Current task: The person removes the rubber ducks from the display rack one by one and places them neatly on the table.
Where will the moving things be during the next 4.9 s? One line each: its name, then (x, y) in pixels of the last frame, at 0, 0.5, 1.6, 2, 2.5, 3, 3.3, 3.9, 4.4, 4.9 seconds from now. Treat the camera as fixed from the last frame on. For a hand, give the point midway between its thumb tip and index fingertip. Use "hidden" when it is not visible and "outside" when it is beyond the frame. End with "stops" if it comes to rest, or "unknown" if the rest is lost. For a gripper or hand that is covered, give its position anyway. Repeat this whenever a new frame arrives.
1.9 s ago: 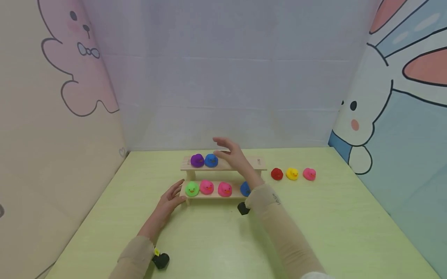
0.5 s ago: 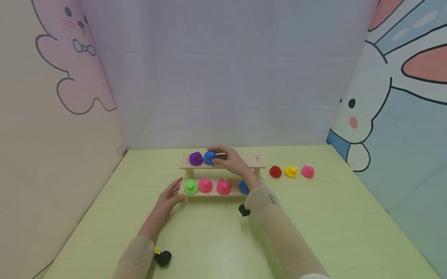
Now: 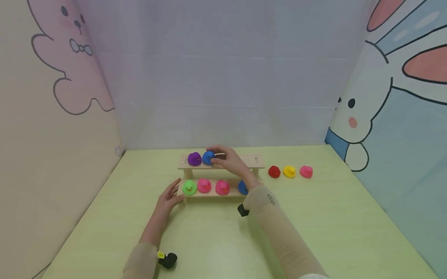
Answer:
blue rubber duck: (209, 158) (209, 158) (209, 160) (222, 154) (245, 146) (269, 155) (274, 165) (277, 185) stops
right hand: (208, 155) (207, 155) (208, 156) (220, 151) (245, 144) (270, 154) (275, 164) (278, 182) stops

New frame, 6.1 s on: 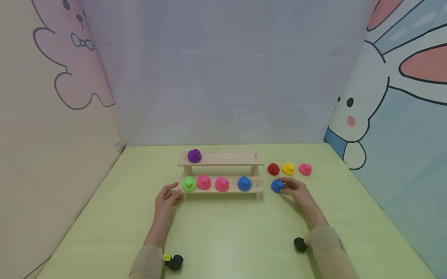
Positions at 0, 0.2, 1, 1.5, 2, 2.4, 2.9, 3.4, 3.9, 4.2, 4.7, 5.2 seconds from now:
right hand: (278, 183) (278, 183) (274, 170) (264, 147) (234, 138) (213, 139) (193, 144) (193, 154) stops

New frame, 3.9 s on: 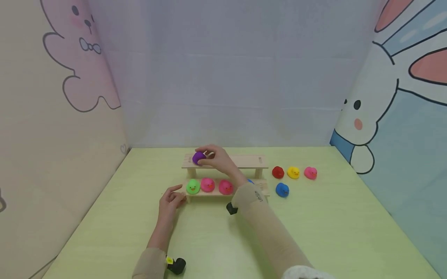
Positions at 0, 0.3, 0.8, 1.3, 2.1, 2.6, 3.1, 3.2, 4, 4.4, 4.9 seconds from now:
purple rubber duck: (199, 158) (199, 158) (199, 158) (200, 158) (218, 151) (250, 155) (283, 164) (288, 166) (299, 181) (298, 187) (299, 190)
right hand: (196, 156) (197, 157) (196, 156) (197, 156) (217, 149) (252, 154) (286, 163) (289, 164) (300, 179) (299, 183) (300, 187)

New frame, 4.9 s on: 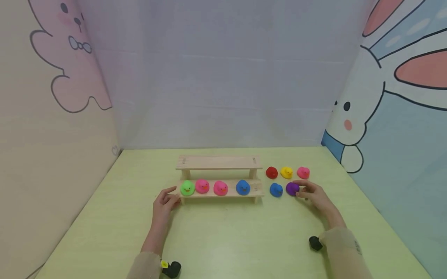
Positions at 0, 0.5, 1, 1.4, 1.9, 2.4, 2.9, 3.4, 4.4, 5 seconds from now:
right hand: (294, 187) (293, 187) (295, 185) (293, 184) (284, 172) (267, 166) (254, 177) (245, 183) (241, 186) (240, 187)

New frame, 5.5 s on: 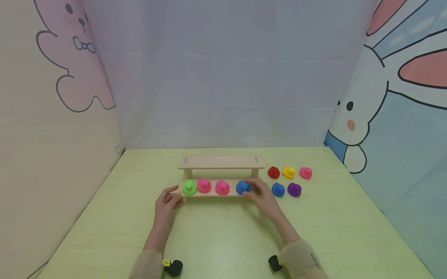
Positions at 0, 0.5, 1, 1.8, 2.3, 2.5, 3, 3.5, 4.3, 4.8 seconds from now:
blue rubber duck: (243, 188) (249, 185) (269, 179) (305, 174) (311, 181) (313, 186) stops
right hand: (242, 187) (249, 183) (269, 178) (306, 174) (312, 180) (313, 184) stops

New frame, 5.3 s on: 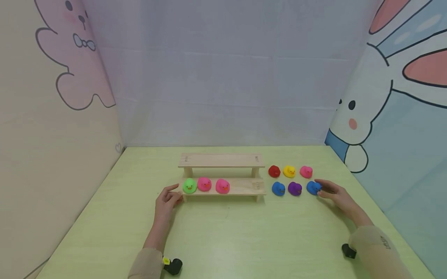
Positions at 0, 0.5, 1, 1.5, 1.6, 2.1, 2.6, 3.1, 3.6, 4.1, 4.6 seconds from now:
right hand: (315, 185) (315, 185) (315, 185) (313, 183) (312, 181) (292, 164) (256, 164) (229, 174) (221, 182) stops

